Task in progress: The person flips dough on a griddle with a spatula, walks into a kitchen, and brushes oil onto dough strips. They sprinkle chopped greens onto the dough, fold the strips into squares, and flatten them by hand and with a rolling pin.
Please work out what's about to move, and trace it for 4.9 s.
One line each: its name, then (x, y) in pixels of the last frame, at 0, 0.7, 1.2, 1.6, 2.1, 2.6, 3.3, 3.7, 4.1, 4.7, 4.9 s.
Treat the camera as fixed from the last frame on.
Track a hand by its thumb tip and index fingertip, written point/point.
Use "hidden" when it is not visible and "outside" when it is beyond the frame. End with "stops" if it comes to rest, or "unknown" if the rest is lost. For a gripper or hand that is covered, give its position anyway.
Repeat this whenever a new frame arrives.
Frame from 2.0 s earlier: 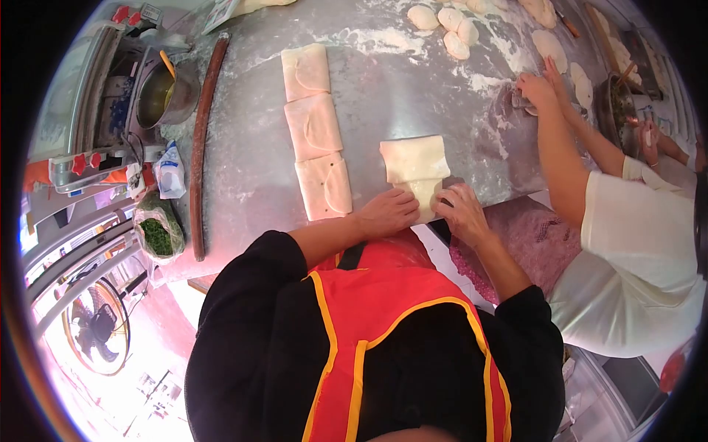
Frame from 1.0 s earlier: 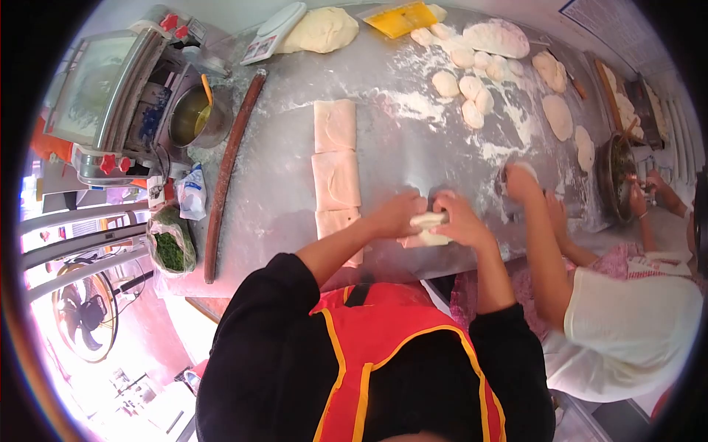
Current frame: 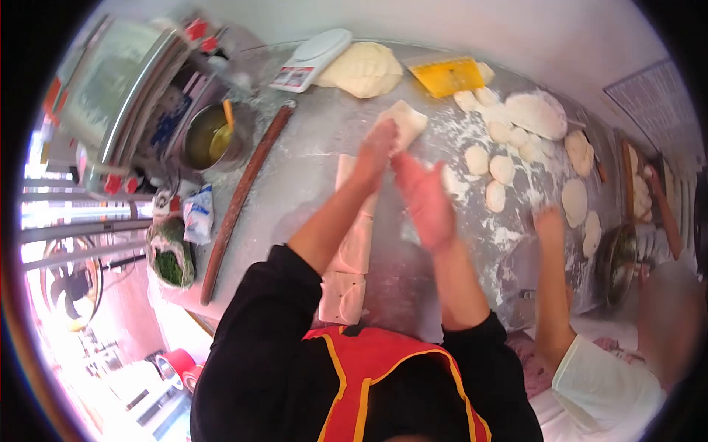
folded dough square: (350, 175) (350, 175) (341, 135) (328, 121) stops
folded dough square: (354, 245) (354, 245) (354, 245) (349, 241) (343, 236) (388, 202) (369, 226) (391, 144) (389, 121) (398, 115) (398, 115)
left hand: (390, 127)/(391, 124) (335, 174)/(323, 170) (333, 144)/(327, 138) (334, 245)/(327, 238) (342, 245)/(330, 231) (382, 209)/(373, 187) (360, 231)/(348, 221) (386, 142)/(380, 137) (394, 123)/(381, 114) (312, 237)/(307, 221) (315, 294)/(310, 281)
right hand: (446, 158)/(410, 148) (375, 194)/(381, 182) (367, 160)/(371, 144) (374, 250)/(377, 239) (354, 248)/(362, 235) (395, 214)/(404, 198) (378, 231)/(386, 221) (401, 151)/(407, 137) (401, 133)/(415, 127) (418, 198)/(441, 181) (360, 268)/(363, 242)

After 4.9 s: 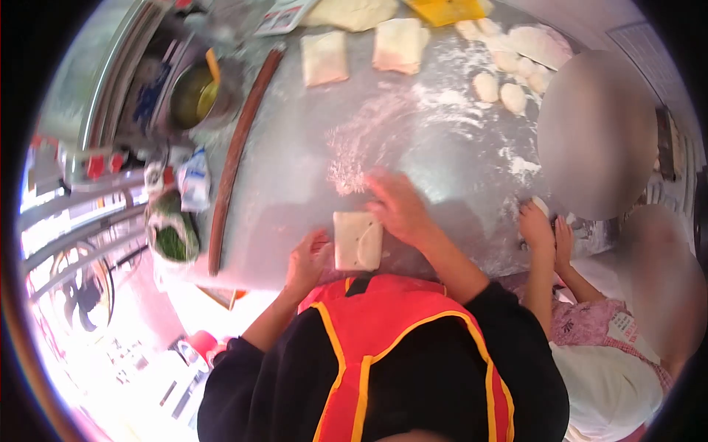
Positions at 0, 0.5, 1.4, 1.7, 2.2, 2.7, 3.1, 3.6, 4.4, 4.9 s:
green-flecked dough piece: (357, 241) (365, 237) (354, 172) (355, 163) (360, 172) (360, 168) (336, 197) (367, 180) (363, 193) (361, 189)
left hand: (329, 242)/(321, 228) (359, 246)/(345, 231) (357, 160)/(351, 127) (357, 195)/(352, 163) (354, 154)/(349, 141) (358, 183)/(357, 154) (327, 231)/(322, 218) (329, 174)/(325, 169) (358, 212)/(360, 189) (354, 207)/(352, 185)
right hand: (376, 206)/(376, 177) (374, 240)/(377, 224) (344, 164)/(351, 129) (350, 196)/(360, 161) (372, 155)/(375, 135) (366, 174)/(366, 150) (321, 187)/(316, 170) (387, 166)/(399, 163) (368, 210)/(370, 185) (406, 191)/(380, 192)

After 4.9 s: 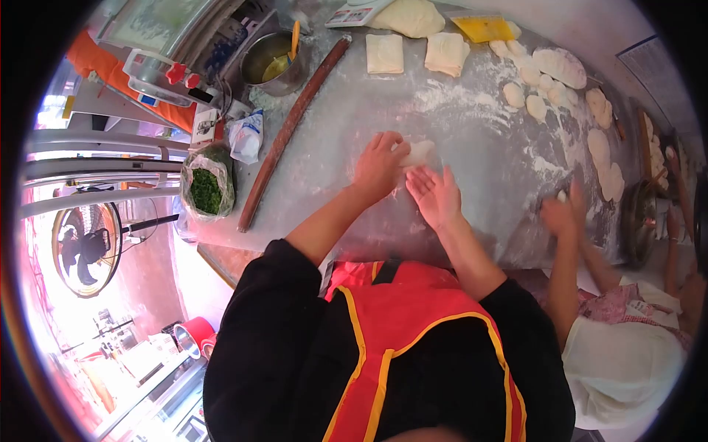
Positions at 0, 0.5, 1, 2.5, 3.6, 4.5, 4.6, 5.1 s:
green-flecked dough piece: (409, 158) (389, 162) (389, 160) (388, 179) (391, 191) (392, 190) (393, 193) (415, 130)
left hand: (404, 170)/(404, 151) (407, 159)/(398, 132) (408, 160)/(401, 130) (376, 186)/(361, 159) (384, 179)/(379, 156) (371, 186)/(360, 169) (373, 185)/(365, 176) (304, 146)/(285, 130)
right hand: (448, 165)/(423, 168) (436, 147)/(416, 156) (426, 119)/(410, 139) (392, 170)/(402, 163) (383, 183)/(395, 157) (418, 186)/(425, 170) (405, 186)/(411, 173) (392, 125)/(396, 101)

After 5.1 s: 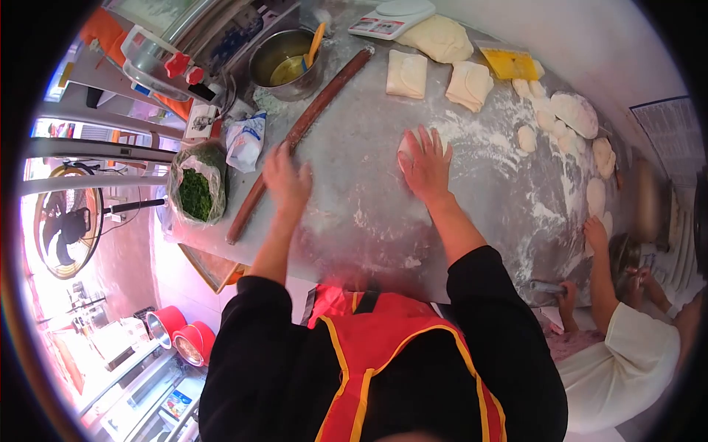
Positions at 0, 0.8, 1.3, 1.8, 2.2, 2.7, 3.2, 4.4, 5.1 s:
green-flecked dough piece: (420, 156) (384, 209) (384, 209) (384, 209) (384, 209) (385, 200) (397, 204) (397, 204) (342, 235)
long wooden rolling pin: (291, 140) (366, 221) (372, 215) (375, 229) (377, 182) (365, 244) (369, 242) (385, 169) (371, 256)
left hand: (308, 165)/(291, 144) (318, 248)/(313, 232) (328, 206)/(312, 180) (337, 238)/(315, 210) (336, 163)/(318, 137) (325, 258)/(328, 246) (332, 258)/(326, 241) (350, 139)/(331, 113) (333, 270)/(336, 259)
right hand: (404, 155)/(413, 131) (441, 228)/(441, 198) (443, 192)/(453, 168) (440, 227)/(452, 202) (441, 159)/(452, 135) (354, 198)/(350, 180) (431, 229)/(437, 220) (448, 143)/(462, 120) (327, 212)/(327, 199)

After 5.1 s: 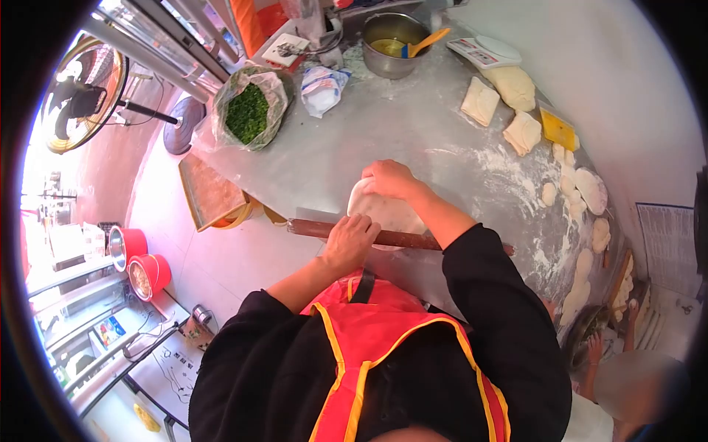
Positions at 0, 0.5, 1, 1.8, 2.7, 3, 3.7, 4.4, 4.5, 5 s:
green-flecked dough piece: (387, 210) (441, 203) (441, 203) (441, 203) (441, 203) (427, 184) (435, 203) stops
long wooden rolling pin: (403, 240) (406, 228) (431, 195) (405, 240) (381, 173) (393, 174) (407, 202) (410, 150) (411, 166) (417, 221)
left hand: (366, 240)/(373, 229) (380, 224)/(378, 192) (407, 174)/(405, 142) (331, 250)/(333, 235) (310, 227)/(298, 214) (317, 236)/(307, 229) (351, 184)/(345, 157) (374, 120)/(374, 94) (372, 145)/(372, 117) (374, 215)/(376, 186)
right hand: (375, 185)/(378, 174) (466, 249)/(479, 234) (481, 213)/(498, 196) (452, 246)/(462, 221) (410, 123)/(424, 102) (449, 175)/(460, 177) (452, 179)/(465, 160) (455, 125)/(470, 106) (452, 148)/(467, 128) (462, 219)/(476, 200)

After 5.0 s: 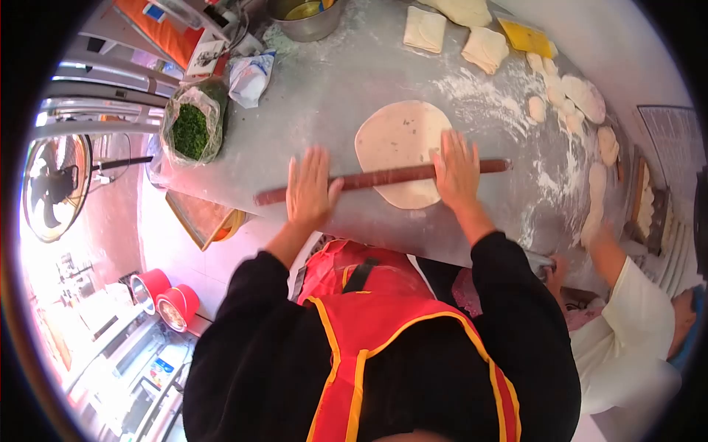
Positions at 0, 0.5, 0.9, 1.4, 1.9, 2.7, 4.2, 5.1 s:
long wooden rolling pin: (385, 177) (389, 206) (459, 195) (466, 197) (424, 193) (449, 206) (413, 143) (376, 174)
left hand: (336, 184)/(327, 154) (345, 199)/(350, 169) (506, 190)/(515, 162) (504, 190)/(513, 158) (457, 176)/(466, 147) (482, 206)/(499, 179) (376, 131)/(376, 98) (320, 211)/(318, 188)
right hand: (437, 160)/(447, 135) (456, 253)/(464, 245) (448, 293)/(455, 289) (452, 291)/(458, 286) (405, 288)/(416, 290) (411, 291)/(416, 290) (481, 183)/(498, 168) (421, 145)/(432, 116)

